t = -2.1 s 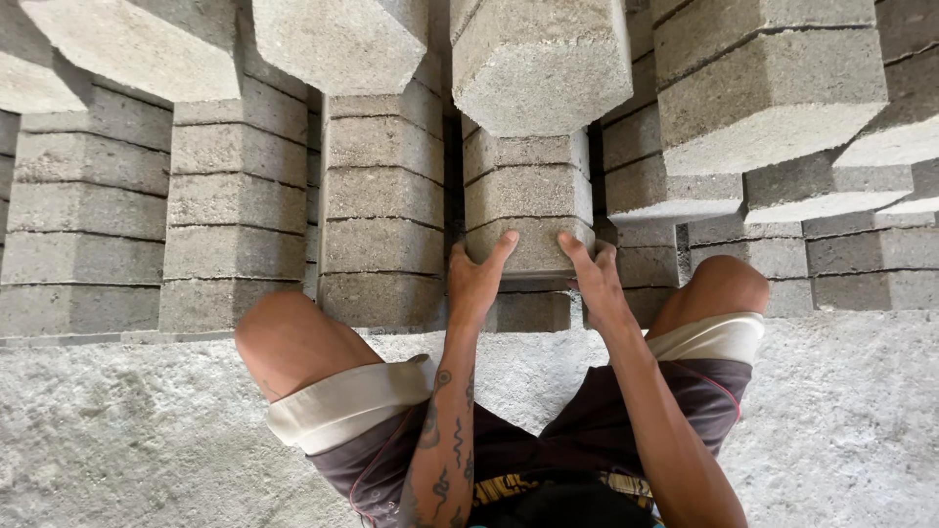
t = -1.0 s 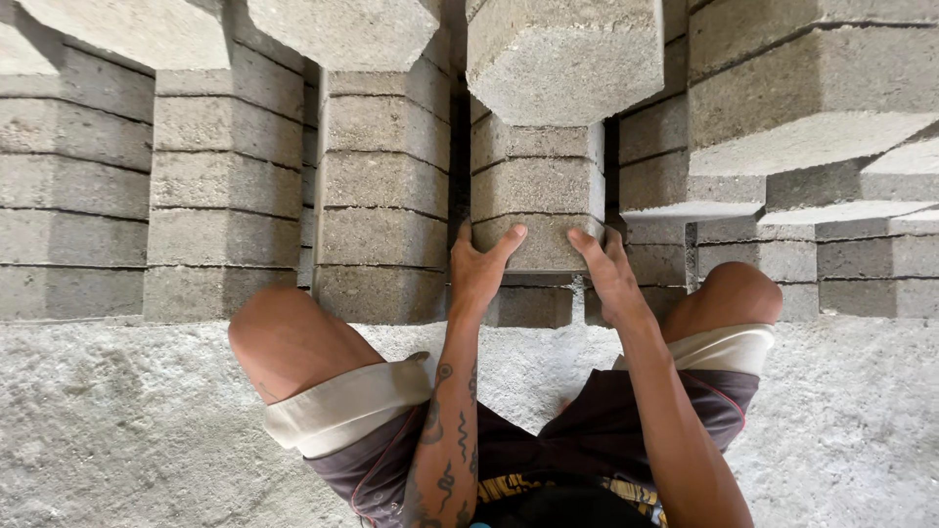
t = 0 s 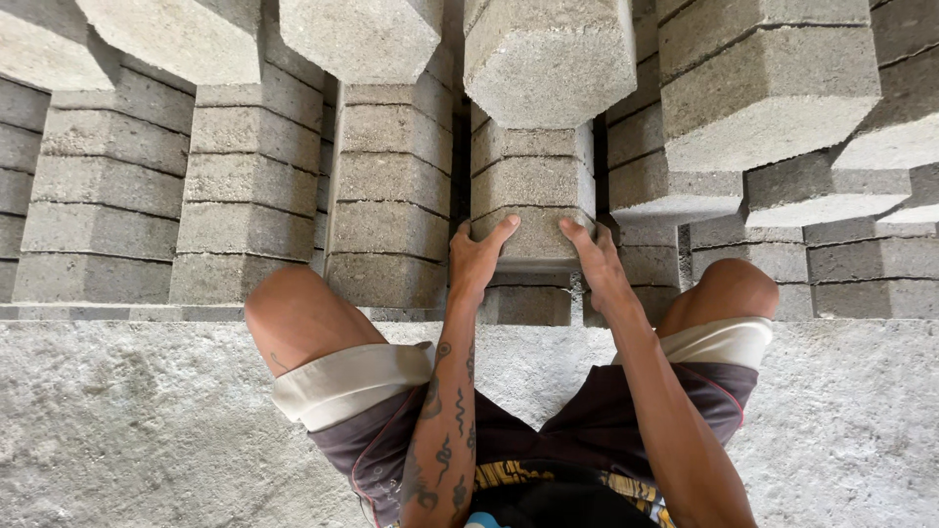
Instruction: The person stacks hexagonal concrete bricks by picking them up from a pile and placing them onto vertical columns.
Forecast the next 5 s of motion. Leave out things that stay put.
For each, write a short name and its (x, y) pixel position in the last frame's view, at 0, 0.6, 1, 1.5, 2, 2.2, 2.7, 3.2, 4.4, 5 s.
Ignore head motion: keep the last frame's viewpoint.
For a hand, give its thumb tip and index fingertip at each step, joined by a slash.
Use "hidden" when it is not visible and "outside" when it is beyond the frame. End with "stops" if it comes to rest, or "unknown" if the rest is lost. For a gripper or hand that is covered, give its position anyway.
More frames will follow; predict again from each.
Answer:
grey hexagonal concrete brick: (549, 59) (549, 59) (549, 59) (553, 46) (557, 49) (554, 69) (555, 121) (573, 317) (542, 284) (540, 289)
left hand: (522, 219)/(477, 221) (506, 212)/(466, 215) (506, 42)/(453, 66) outside/(471, 42) (540, 4)/(466, 43) (538, 43)/(467, 52) (545, 111)/(466, 98) (578, 339)/(474, 278) (533, 262)/(484, 274) (531, 266)/(485, 274)
right hand: (553, 220)/(590, 230) (562, 238)/(604, 209) (613, 49)/(655, 72) outside/(655, 42) (593, 1)/(643, 54) (592, 44)/(644, 65) (586, 116)/(645, 97) (632, 349)/(661, 279) (571, 272)/(606, 277) (569, 276)/(602, 281)

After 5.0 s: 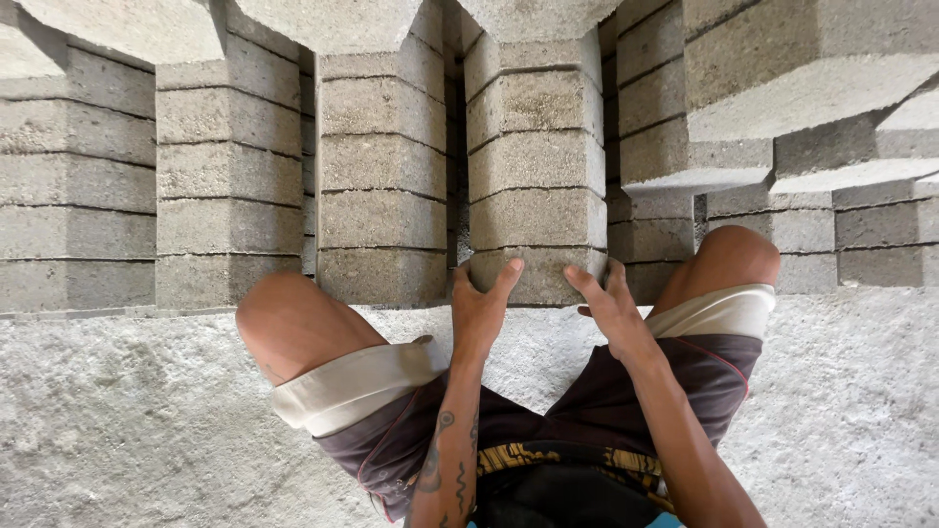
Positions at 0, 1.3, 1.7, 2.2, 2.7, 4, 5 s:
grey hexagonal concrete brick: (811, 66) (811, 66) (811, 66) (811, 66) (811, 66) (815, 61) (829, 82)
left hand: (527, 259)/(480, 262) (550, 272)/(475, 235) (553, 267)/(533, 225) (559, 264)/(540, 225) (588, 245)/(563, 223) (755, 147)/(652, 120) (914, 73)/(696, 82)
right hand: (568, 266)/(603, 264) (603, 256)/(611, 250) (580, 261)/(599, 252) (594, 283)/(596, 257) (655, 269)/(651, 246) outside/(911, 81) outside/(930, 86)

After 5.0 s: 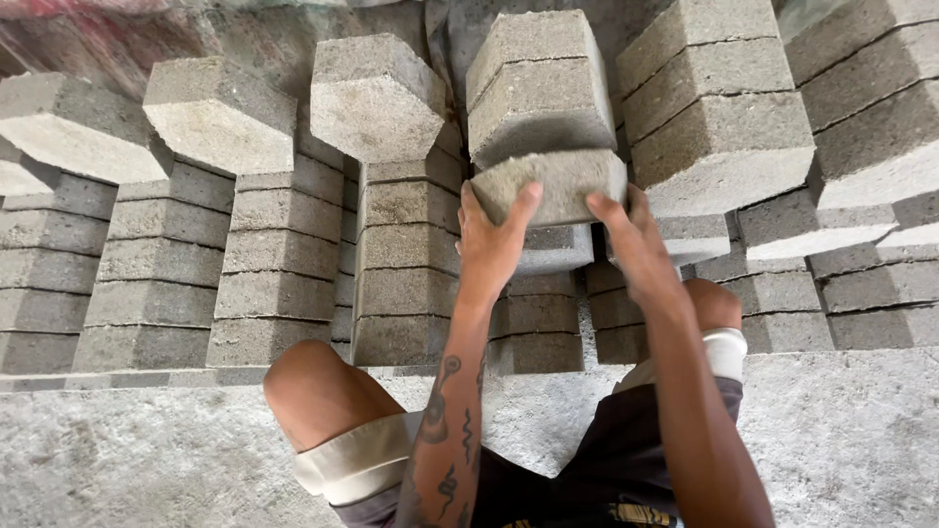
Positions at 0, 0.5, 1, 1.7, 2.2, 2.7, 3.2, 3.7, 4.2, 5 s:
grey hexagonal concrete brick: (550, 188) (563, 240) (552, 307) (537, 292) (543, 294) stops
left hand: (539, 184)/(467, 190) (555, 274)/(480, 234) (537, 294)/(483, 307) (521, 280)/(478, 295) (532, 283)/(493, 298) (533, 279)/(489, 293) (531, 278)/(487, 292) (531, 278)/(488, 291) (535, 278)/(490, 275) (535, 274)/(484, 278)
right hand: (588, 186)/(636, 188) (611, 279)/(648, 234) (578, 293)/(610, 297) (560, 281)/(590, 292) (577, 284)/(603, 293) (576, 280)/(599, 291) (589, 275)/(601, 294) (631, 278)/(606, 274) (604, 269)/(579, 271) (612, 265)/(617, 263)

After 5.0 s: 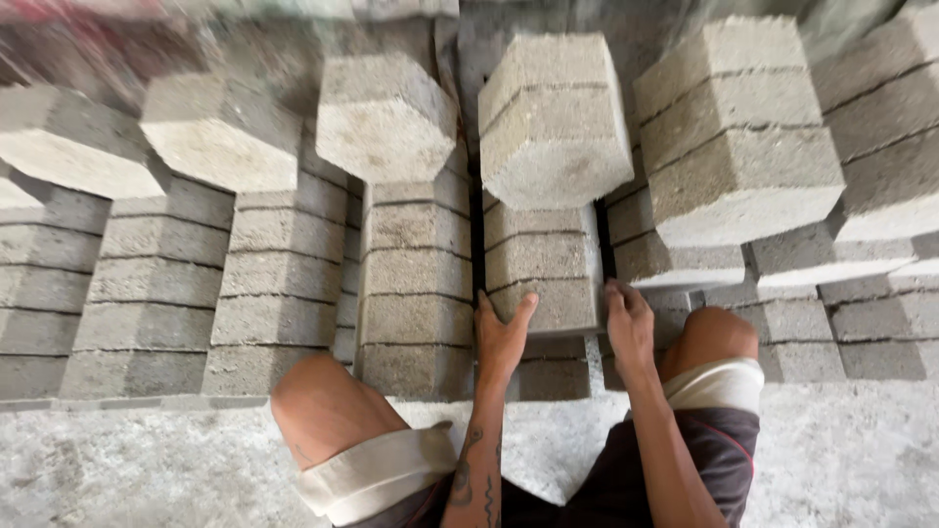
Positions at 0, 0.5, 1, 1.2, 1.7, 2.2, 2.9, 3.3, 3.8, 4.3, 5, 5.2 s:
grey hexagonal concrete brick: (553, 147) (557, 151) (549, 159) (550, 220) (564, 355) (550, 374) (552, 352) stops
left hand: (535, 293)/(483, 294) (534, 126)/(476, 161) (537, 165)/(470, 173) (537, 230)/(464, 203) (567, 379)/(474, 325) (546, 362)/(490, 362) (547, 338)/(498, 346) (540, 339)/(493, 347) (542, 332)/(493, 340) (541, 339)/(492, 347) (537, 339)/(491, 341) (536, 342)/(490, 334)
right hand: (612, 283)/(617, 281) (611, 126)/(643, 155) (587, 161)/(629, 167) (579, 233)/(634, 205) (595, 382)/(637, 329) (573, 362)/(608, 366) (575, 333)/(606, 345) (577, 337)/(607, 346) (581, 329)/(609, 341) (583, 344)/(604, 346) (587, 326)/(609, 333) (597, 329)/(617, 327)

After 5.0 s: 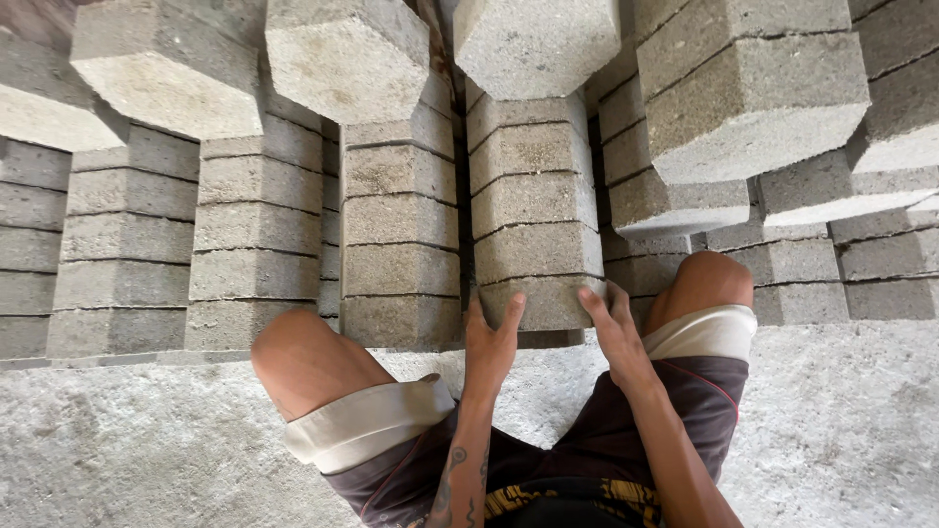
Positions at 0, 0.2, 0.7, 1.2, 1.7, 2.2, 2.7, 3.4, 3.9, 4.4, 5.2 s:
grey hexagonal concrete brick: (756, 107) (756, 107) (756, 107) (756, 107) (756, 107) (756, 107) (756, 107) (750, 106) (754, 112) (756, 125) (740, 275)
left hand: (523, 294)/(479, 296) (522, 297)/(477, 289) (526, 303)/(493, 268) (540, 304)/(506, 267) (543, 306)/(522, 281) (644, 308)/(610, 282) (662, 290)/(615, 282) (744, 188)/(634, 186) (845, 52)/(669, 112) (823, 120)/(662, 139) (832, 279)/(663, 262)
right hand: (577, 280)/(603, 285) (588, 282)/(612, 279) (573, 291)/(602, 280) (592, 292)/(614, 276) (584, 308)/(615, 282) (724, 279)/(694, 277) (814, 242)/(780, 232) (901, 76)/(884, 104) (920, 64)/(891, 106) (903, 114)/(900, 124) (851, 278)/(854, 256)

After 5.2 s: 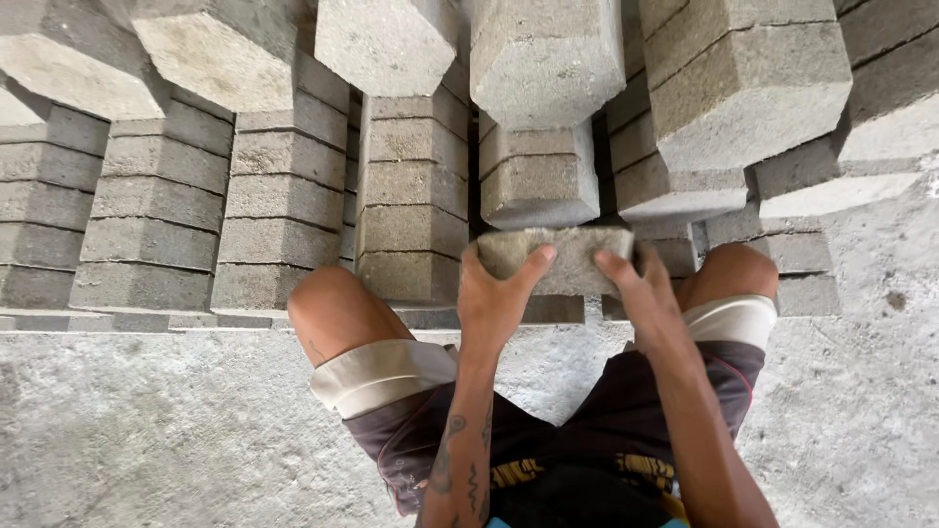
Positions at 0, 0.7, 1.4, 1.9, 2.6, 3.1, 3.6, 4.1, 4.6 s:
grey hexagonal concrete brick: (556, 261) (539, 233) (540, 239) (537, 232) (535, 235) (542, 237) (542, 234) stops
left hand: (554, 249)/(474, 243) (532, 214)/(480, 232) (526, 216)/(477, 240) (525, 211)/(476, 235) (522, 212)/(474, 235) (530, 217)/(480, 237) (529, 212)/(478, 232) (508, 53)/(460, 89) (531, 15)/(467, 61)
right hand: (597, 255)/(642, 246) (562, 218)/(599, 231) (557, 214)/(593, 233) (561, 212)/(594, 232) (562, 217)/(597, 234) (570, 223)/(602, 239) (565, 224)/(600, 232) (605, 64)/(643, 77) (578, 14)/(630, 66)

